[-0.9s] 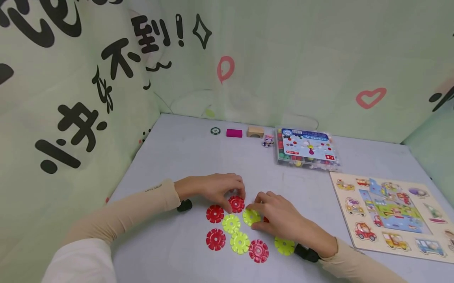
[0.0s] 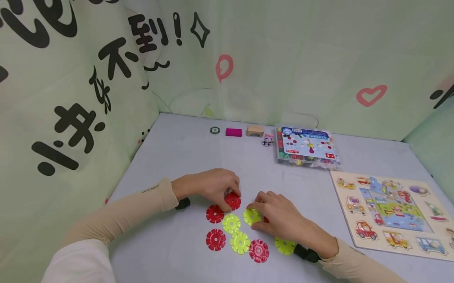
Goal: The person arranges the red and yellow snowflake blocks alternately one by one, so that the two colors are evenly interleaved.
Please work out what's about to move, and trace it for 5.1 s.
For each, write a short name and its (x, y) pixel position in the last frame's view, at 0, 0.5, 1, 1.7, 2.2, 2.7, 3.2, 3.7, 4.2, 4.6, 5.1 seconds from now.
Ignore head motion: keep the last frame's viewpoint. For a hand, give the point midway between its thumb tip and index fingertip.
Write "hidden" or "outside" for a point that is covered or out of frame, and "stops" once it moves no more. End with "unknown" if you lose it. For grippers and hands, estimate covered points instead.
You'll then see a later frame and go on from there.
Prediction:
red snowflake block: (233, 201) (189, 163) (171, 165) (169, 166) (169, 166) (169, 166) (169, 166) (169, 166) (169, 166) stops
yellow snowflake block: (252, 216) (252, 216) (252, 216) (250, 216) (250, 218) (236, 196) (187, 168) stops
left hand: (241, 203) (201, 166) (181, 165) (178, 166) (179, 166) (179, 166) (179, 166) (179, 166) (179, 166) (184, 166) (194, 170)
right hand: (255, 218) (254, 218) (254, 217) (252, 217) (251, 219) (238, 197) (192, 169) (187, 167) (189, 168) (207, 200) (216, 216)

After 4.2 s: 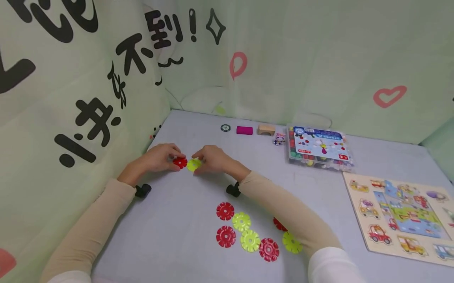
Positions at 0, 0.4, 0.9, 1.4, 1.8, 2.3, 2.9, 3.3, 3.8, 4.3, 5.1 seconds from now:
red snowflake block: (225, 211) (225, 211) (225, 211) (226, 212) (226, 211) (221, 184) (210, 168) stops
left hand: (190, 163) (195, 163) (205, 167) (205, 168) (205, 168) (205, 168) (205, 168) (205, 168) (205, 167) (212, 168) (220, 170)
right hand: (200, 165) (218, 197) (227, 213) (225, 215) (226, 215) (221, 187) (213, 170) (215, 170) (214, 169) (241, 212) (243, 223)

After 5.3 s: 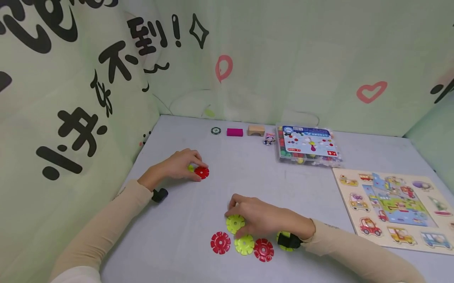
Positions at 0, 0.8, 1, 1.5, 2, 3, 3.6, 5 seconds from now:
yellow snowflake block: (236, 223) (234, 206) (227, 187) (218, 175) stops
red snowflake block: (220, 243) (220, 243) (220, 243) (220, 243) (220, 243) (220, 243) (221, 246) (234, 179)
left hand: (211, 172) (211, 172) (211, 172) (211, 172) (211, 173) (220, 174) (224, 176) (224, 176)
right hand: (235, 226) (234, 207) (229, 189) (221, 175) (220, 176) (223, 229) (223, 247) (235, 180)

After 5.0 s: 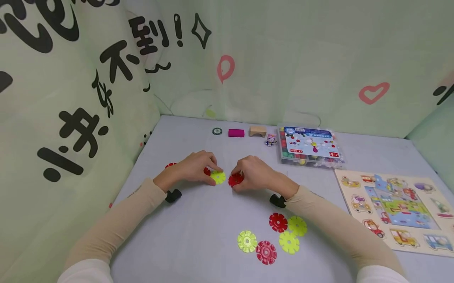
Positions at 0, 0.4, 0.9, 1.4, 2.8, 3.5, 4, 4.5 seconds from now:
yellow snowflake block: (247, 241) (247, 241) (247, 241) (247, 241) (251, 215) (250, 181) stops
left hand: (226, 177) (226, 177) (226, 177) (231, 177) (242, 181) (242, 181) (242, 181) (246, 181)
right hand: (237, 181) (236, 180) (237, 179) (244, 189) (250, 218) (250, 184) (251, 184) (264, 192)

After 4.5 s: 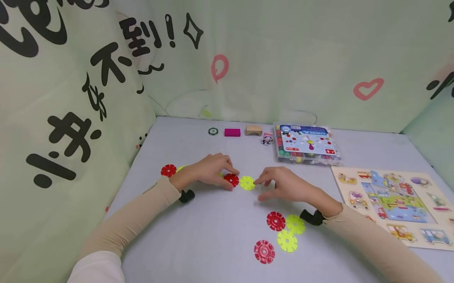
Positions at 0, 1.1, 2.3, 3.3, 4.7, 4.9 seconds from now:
red snowflake block: (276, 221) (275, 218) (263, 185) stops
yellow snowflake block: (295, 225) (295, 225) (295, 225) (295, 225) (280, 187) (279, 186)
left hand: (242, 181) (256, 184) (256, 185) (269, 186) stops
right hand: (261, 192) (276, 219) (265, 186) (291, 219) (281, 187) (279, 187)

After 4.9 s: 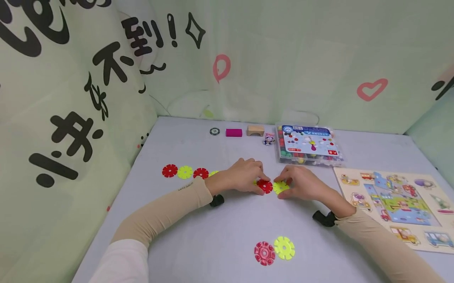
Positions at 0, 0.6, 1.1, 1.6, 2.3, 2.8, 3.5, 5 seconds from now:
red snowflake block: (265, 253) (265, 253) (264, 258) (263, 261) (289, 219) (299, 189) stops
yellow snowflake block: (284, 248) (284, 248) (284, 248) (284, 248) (284, 248) (284, 248) (284, 248) (312, 217)
left hand: (272, 187) (273, 187) (286, 189) (287, 189) (287, 189) (287, 189) (289, 189) (302, 192)
right hand: (281, 188) (282, 211) (265, 259) (264, 264) (287, 222) (299, 191) (293, 214) (305, 223)

